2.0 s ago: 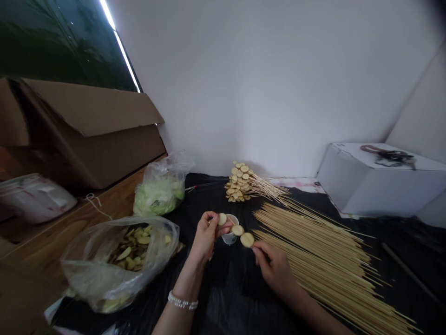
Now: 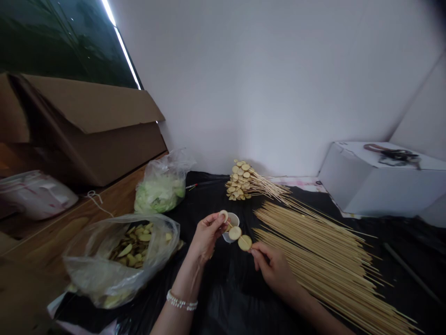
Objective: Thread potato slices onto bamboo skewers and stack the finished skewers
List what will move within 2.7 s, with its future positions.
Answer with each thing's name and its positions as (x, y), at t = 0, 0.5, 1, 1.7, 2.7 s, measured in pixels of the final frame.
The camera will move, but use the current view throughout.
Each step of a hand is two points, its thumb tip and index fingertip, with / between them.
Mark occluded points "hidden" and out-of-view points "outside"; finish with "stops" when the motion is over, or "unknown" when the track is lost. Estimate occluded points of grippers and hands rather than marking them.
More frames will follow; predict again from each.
left hand: (226, 216)/(226, 217) (231, 219)/(230, 220) (234, 221)/(233, 223) (230, 220)/(231, 225) (226, 221)/(228, 228)

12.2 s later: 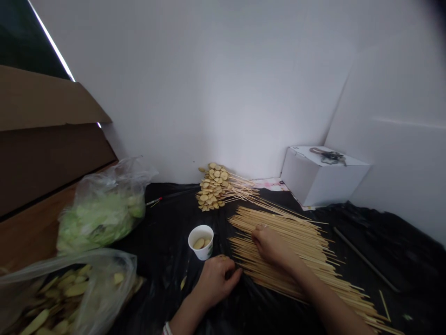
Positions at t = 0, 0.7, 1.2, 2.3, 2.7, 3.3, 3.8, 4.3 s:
white paper cup: (201, 243) (201, 243) (212, 249) (214, 257) (214, 259) (215, 259) (207, 263) (207, 263)
left hand: (239, 269)/(233, 281) (218, 253)/(223, 250) (204, 240)/(209, 235) (205, 254)/(217, 247) (205, 255)/(217, 251) (208, 243)/(213, 243) (197, 232)/(195, 226) (204, 238)/(201, 236)
right hand: (257, 238)/(255, 244) (246, 237)/(245, 239) (232, 260)/(222, 249) (233, 262)/(222, 257) (233, 262)/(221, 255) (233, 258)/(224, 252) (232, 257)/(221, 246) (238, 254)/(228, 247)

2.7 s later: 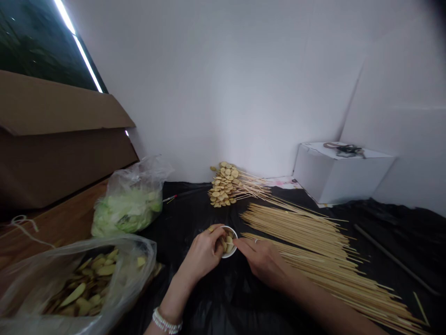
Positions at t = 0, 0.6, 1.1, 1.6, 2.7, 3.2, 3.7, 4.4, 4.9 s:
white paper cup: (227, 242) (228, 237) (221, 229) stops
round potato slice: hidden hidden (214, 219) (215, 221) (226, 228) (229, 231) (222, 226) (225, 229) (227, 229)
left hand: (218, 244)/(229, 240) (221, 231)/(226, 232) (211, 220)/(208, 215) (217, 224)/(214, 223) (230, 230)/(229, 227) (234, 231)/(233, 230) (227, 227)/(229, 234) (230, 230)/(232, 238) (232, 232)/(234, 240)
right hand: (245, 251)/(233, 244) (245, 247)/(236, 242) (244, 246)/(233, 235) (250, 242)/(240, 235) (251, 241)/(241, 232) (249, 242)/(242, 246) (248, 242)/(239, 240) (250, 243)/(244, 250) (250, 242)/(245, 251)

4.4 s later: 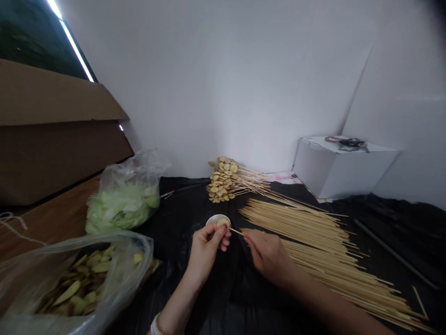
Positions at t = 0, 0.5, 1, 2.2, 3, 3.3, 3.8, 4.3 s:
round potato slice: (223, 225) (225, 226) (227, 228) (224, 226) (226, 228) (234, 232) (235, 232) (238, 228)
left hand: (228, 227)/(230, 234) (231, 228)/(232, 236) (232, 230)/(234, 238) (229, 228)/(231, 237) (234, 231)/(235, 241) (239, 235)/(239, 242) (239, 235)/(239, 243) (210, 232)/(219, 225)

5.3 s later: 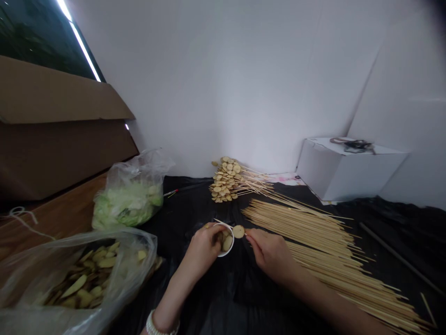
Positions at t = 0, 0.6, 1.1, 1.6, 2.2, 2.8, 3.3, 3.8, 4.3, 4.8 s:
white paper cup: (223, 240) (224, 234) (224, 236) (225, 234) (224, 235) (228, 231) stops
bamboo skewer: (245, 234) (245, 234) (245, 235) (247, 232) (247, 232) (252, 226) (247, 231) (245, 233) stops
round potato slice: (238, 232) (238, 231) (238, 232) (241, 229) (241, 229) (246, 223) (241, 228) (238, 231) stops
left hand: (217, 241)/(232, 232) (218, 233)/(227, 225) (215, 234)/(223, 231) (218, 231)/(226, 233) (220, 233)/(222, 235) (217, 221)/(218, 222) (215, 219)/(213, 212) (210, 216)/(208, 214) (210, 217)/(208, 213) (214, 218)/(211, 216)
right hand: (250, 238)/(246, 243) (251, 237)/(245, 241) (250, 238)/(246, 245) (251, 235)/(248, 240) (250, 235)/(247, 239) (256, 230)/(254, 236) (251, 235)/(245, 238) (250, 236)/(244, 242) (250, 237)/(245, 244) (249, 239)/(247, 250)

